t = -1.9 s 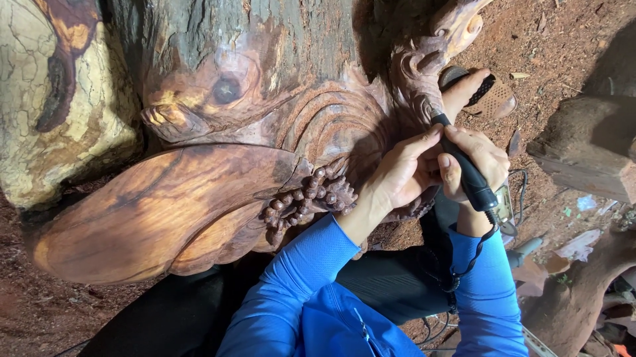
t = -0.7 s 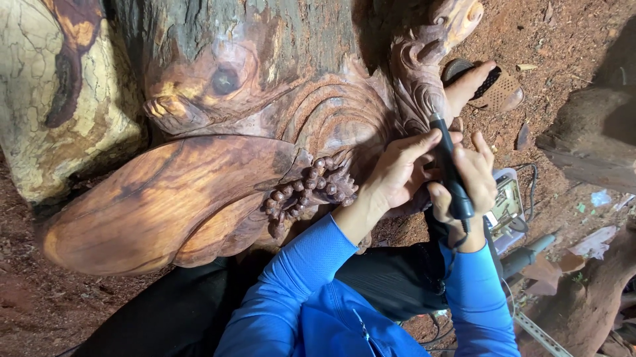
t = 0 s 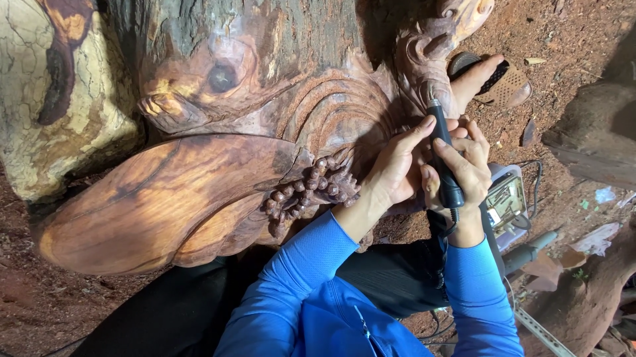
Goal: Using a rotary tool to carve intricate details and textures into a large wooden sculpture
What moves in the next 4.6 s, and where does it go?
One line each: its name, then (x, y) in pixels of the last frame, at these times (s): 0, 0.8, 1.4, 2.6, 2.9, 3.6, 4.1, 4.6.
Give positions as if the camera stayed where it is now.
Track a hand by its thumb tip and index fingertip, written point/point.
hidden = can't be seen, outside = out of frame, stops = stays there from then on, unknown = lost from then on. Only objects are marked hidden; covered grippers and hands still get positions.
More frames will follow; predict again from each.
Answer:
black rotary carving tool: (445, 159) (444, 160) (455, 161) (466, 160) (465, 159) (467, 159) (464, 164) (460, 163)
left hand: (439, 109)/(445, 126) (433, 109)/(445, 125) (438, 120)/(458, 122) (448, 118)/(453, 131) (445, 119)/(451, 131) (454, 121)/(462, 129) stops
right hand: (423, 167)/(434, 142) (422, 172)/(432, 146) (435, 171)/(442, 145) (448, 170)/(453, 142) (448, 170)/(452, 143) (449, 174)/(457, 142) (447, 172)/(454, 146) (440, 171)/(447, 146)

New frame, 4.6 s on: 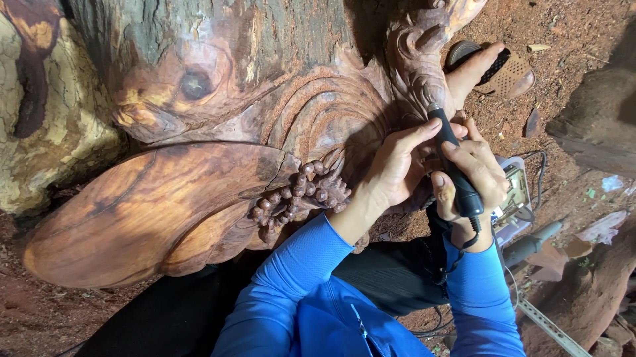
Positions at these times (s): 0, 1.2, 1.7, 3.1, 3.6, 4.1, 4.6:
black rotary carving tool: (455, 163) (465, 162) (466, 161) (463, 158) (444, 125) (432, 112) (413, 111)
left hand: (445, 119)/(452, 126) (442, 127)/(457, 132) (442, 124)/(462, 127) (459, 120)/(466, 121) (411, 80)/(438, 79) (401, 70)/(432, 70) (397, 52)/(414, 71)
right hand: (435, 171)/(442, 145) (450, 176)/(453, 149) (449, 172)/(454, 147) (446, 169)/(459, 139) (424, 136)/(429, 106) (409, 122)/(416, 93) (388, 121)/(400, 91)

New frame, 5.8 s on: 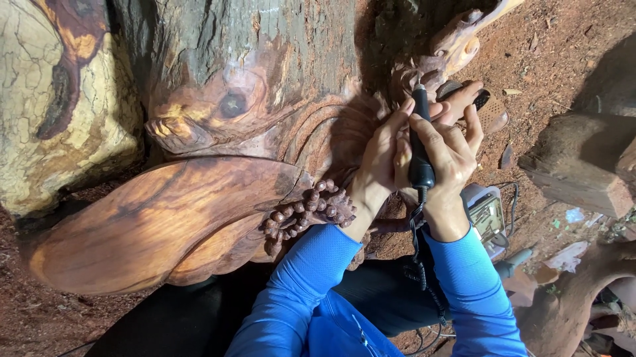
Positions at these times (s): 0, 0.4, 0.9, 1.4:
black rotary carving tool: (420, 139) (420, 139) (451, 165) (478, 208)
left hand: (408, 88)/(422, 106) (408, 87)/(419, 110) (440, 124)/(457, 125) (459, 182)/(473, 182)
right hand: (399, 140)/(411, 120) (400, 142)/(411, 121) (429, 177)/(445, 146) (477, 231)/(480, 200)

